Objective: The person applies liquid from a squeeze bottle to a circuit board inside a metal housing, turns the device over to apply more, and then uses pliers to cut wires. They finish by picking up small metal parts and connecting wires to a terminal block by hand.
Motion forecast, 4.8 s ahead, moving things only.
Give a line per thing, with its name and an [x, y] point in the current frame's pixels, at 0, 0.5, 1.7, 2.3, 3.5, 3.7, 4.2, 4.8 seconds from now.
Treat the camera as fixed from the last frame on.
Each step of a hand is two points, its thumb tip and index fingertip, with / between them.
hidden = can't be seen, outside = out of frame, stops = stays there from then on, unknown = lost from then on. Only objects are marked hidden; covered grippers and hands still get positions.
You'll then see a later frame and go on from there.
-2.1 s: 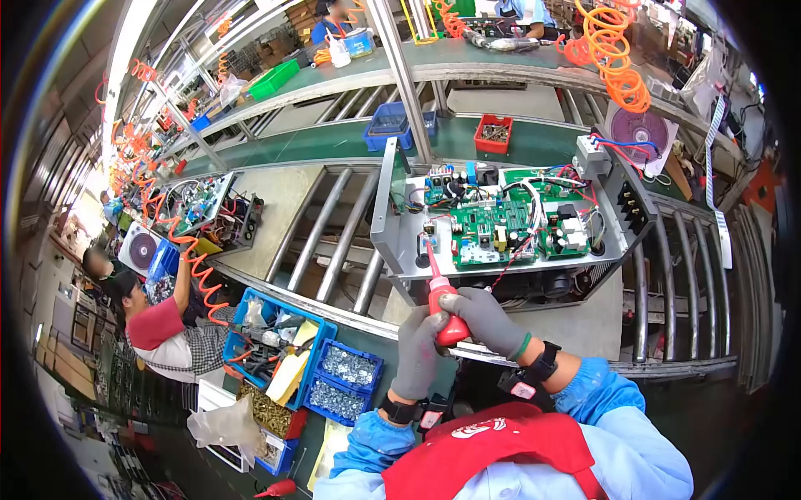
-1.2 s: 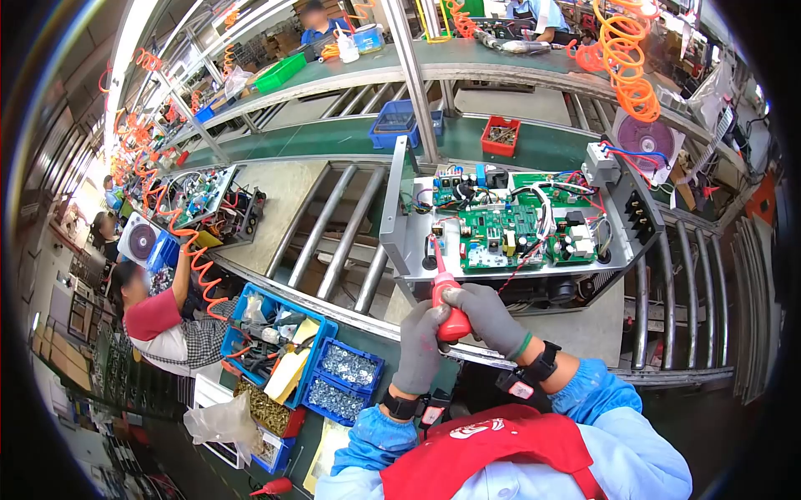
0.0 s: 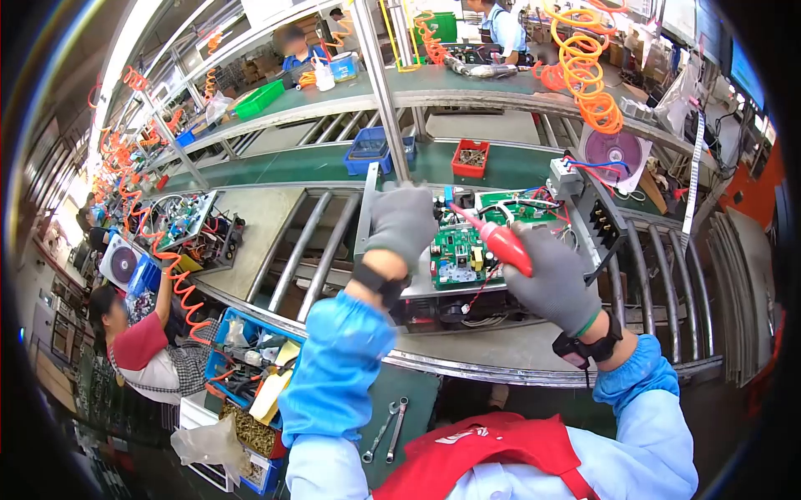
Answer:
red squeeze bottle: [503, 244] [503, 246] [451, 239] [449, 237] [527, 246] [528, 280] [512, 303] [514, 305]
left hand: [425, 221]/[418, 205] [434, 233]/[418, 221] [423, 220]/[414, 217] [416, 218]/[414, 217] [357, 231]/[347, 222] [356, 243]/[354, 232] stops
right hand: [511, 267]/[516, 226] [515, 267]/[515, 231] [459, 257]/[459, 236] [458, 254]/[458, 235] [530, 263]/[541, 231] [535, 299]/[544, 263] [518, 317]/[522, 289] [521, 321]/[525, 294]

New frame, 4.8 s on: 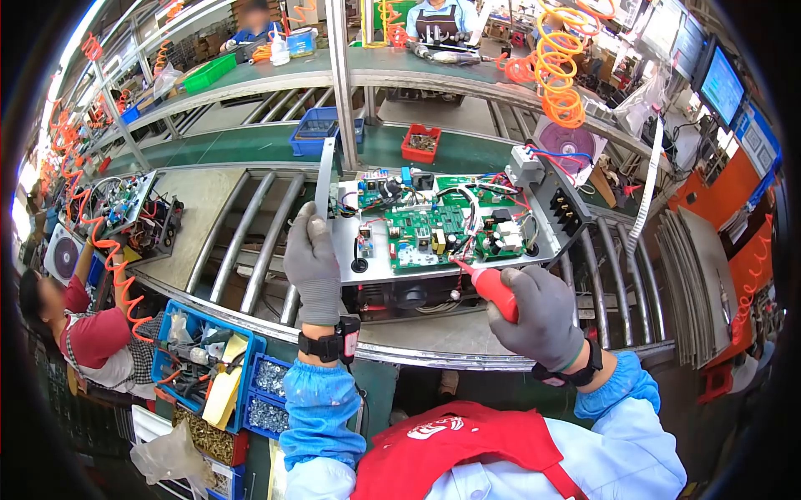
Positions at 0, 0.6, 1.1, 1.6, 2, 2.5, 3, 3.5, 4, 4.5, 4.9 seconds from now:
red squeeze bottle: [493, 287] [516, 297] [503, 291] [506, 292] [510, 291] [518, 290] [548, 283] [543, 267] [545, 259] [547, 252] [548, 252]
left hand: [315, 219]/[309, 205] [313, 220]/[310, 205] [314, 220]/[310, 206] [313, 221]/[310, 207] [314, 221]/[311, 209] [315, 220]/[310, 207] [315, 220]/[312, 205] [312, 211]/[315, 227] stops
right hand: [499, 304]/[507, 276] [520, 311]/[535, 284] [505, 307]/[520, 280] [508, 308]/[523, 281] [512, 307]/[527, 281] [518, 304]/[536, 280] [548, 296]/[566, 276] [543, 279]/[554, 259] [544, 274]/[557, 252] [546, 267]/[557, 244] [546, 265]/[557, 242]

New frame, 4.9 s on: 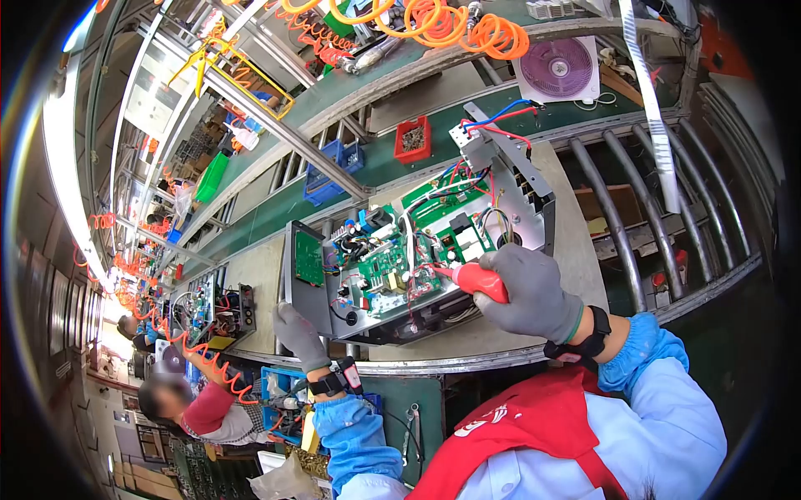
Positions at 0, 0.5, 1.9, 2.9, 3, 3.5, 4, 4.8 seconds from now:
red squeeze bottle: [477, 280] [509, 263] [458, 246] [455, 236] [455, 237] [467, 234] [577, 269] [558, 249]
right hand: [483, 295]/[486, 264] [516, 278]/[521, 243] [464, 259]/[465, 234] [458, 247]/[463, 224] [459, 247]/[462, 223] [472, 245]/[478, 212] [579, 285]/[597, 255] [558, 263]/[575, 239]

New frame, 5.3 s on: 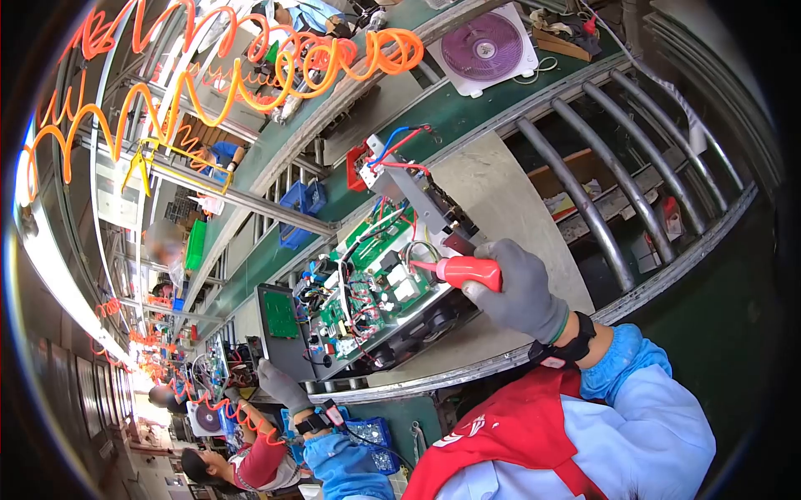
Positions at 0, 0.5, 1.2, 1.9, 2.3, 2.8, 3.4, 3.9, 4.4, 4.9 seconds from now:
red squeeze bottle: [467, 271] [473, 217] [337, 160] [411, 208] [426, 213] [556, 347] [580, 359] [563, 369] [567, 375] [560, 392]
metal housing with circuit boards: [360, 290] [366, 294] [365, 289] [397, 294] [407, 289] [439, 324] [494, 309] [486, 310] stops
left hand: [260, 360]/[274, 365] [266, 361]/[277, 363] [264, 368]/[272, 367] [251, 300]/[258, 301] [363, 428]/[354, 408] [407, 472]/[419, 462] [512, 455]/[498, 443] [508, 453]/[494, 442] [507, 455]/[501, 441] [512, 459]/[504, 441]
right hand: [470, 285]/[482, 256] [493, 228]/[489, 182] [335, 150]/[334, 146] [418, 201]/[421, 193] [439, 208]/[436, 201] [583, 345]/[559, 299] [599, 365]/[579, 330] [579, 380]/[559, 351] [579, 383]/[563, 362] [573, 402]/[558, 382]

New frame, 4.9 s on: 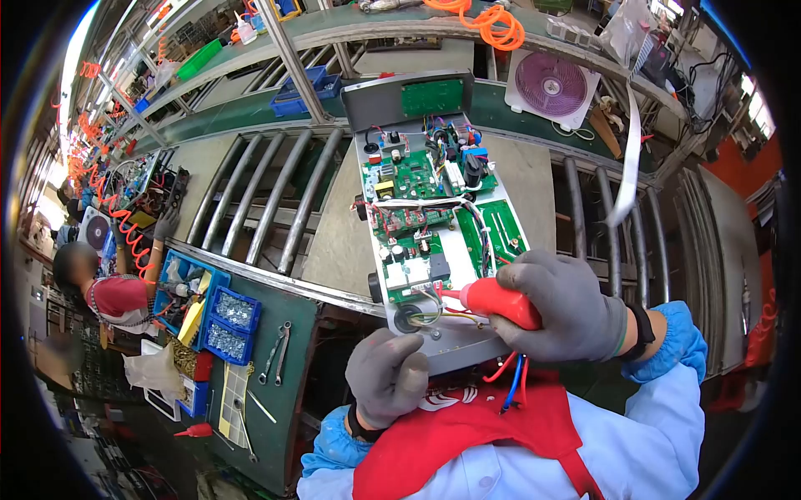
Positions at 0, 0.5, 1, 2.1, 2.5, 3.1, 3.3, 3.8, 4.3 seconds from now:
red squeeze bottle: [497, 300] [520, 299] [588, 257] [561, 283] [501, 255] [451, 297] [446, 295] [452, 290] [467, 280]
metal housing with circuit boards: [433, 237] [427, 234] [436, 227] [448, 214] [399, 212] [395, 220] [393, 219] [396, 219] [399, 216]
left hand: [416, 359]/[413, 339] [430, 383]/[415, 348] [433, 395]/[408, 345] [343, 317]/[350, 294] [239, 222]/[268, 217] stops
right hand: [499, 321]/[504, 284] [524, 326]/[544, 280] [622, 254]/[592, 261] [593, 274]/[554, 280] [520, 266]/[518, 240] [450, 316]/[466, 284] [444, 314]/[460, 283] [451, 308]/[468, 278] [468, 296]/[489, 267]

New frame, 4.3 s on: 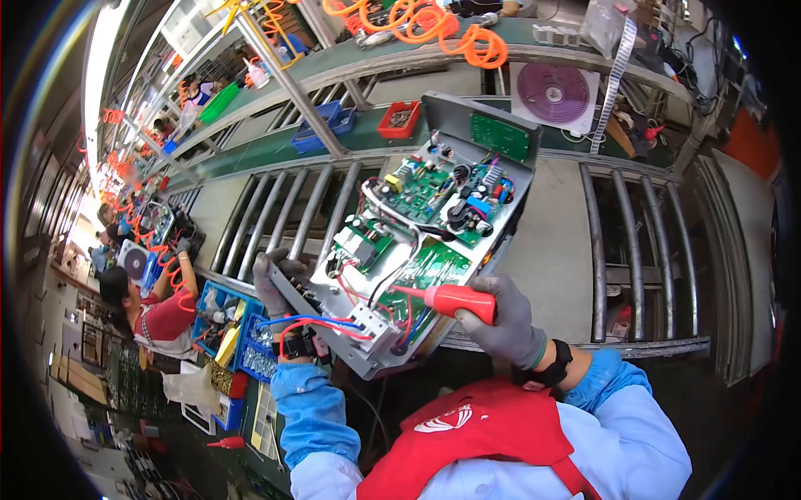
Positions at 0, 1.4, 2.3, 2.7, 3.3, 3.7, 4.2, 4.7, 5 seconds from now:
red squeeze bottle: [457, 301] [535, 267] [568, 224] [566, 220] [570, 210] [512, 170] [478, 188] stops
right hand: [460, 316]/[477, 288] [530, 282]/[554, 265] [567, 233]/[583, 220] [564, 230]/[581, 216] [573, 217]/[586, 203] [518, 180]/[525, 153] [481, 198]/[484, 174] stops

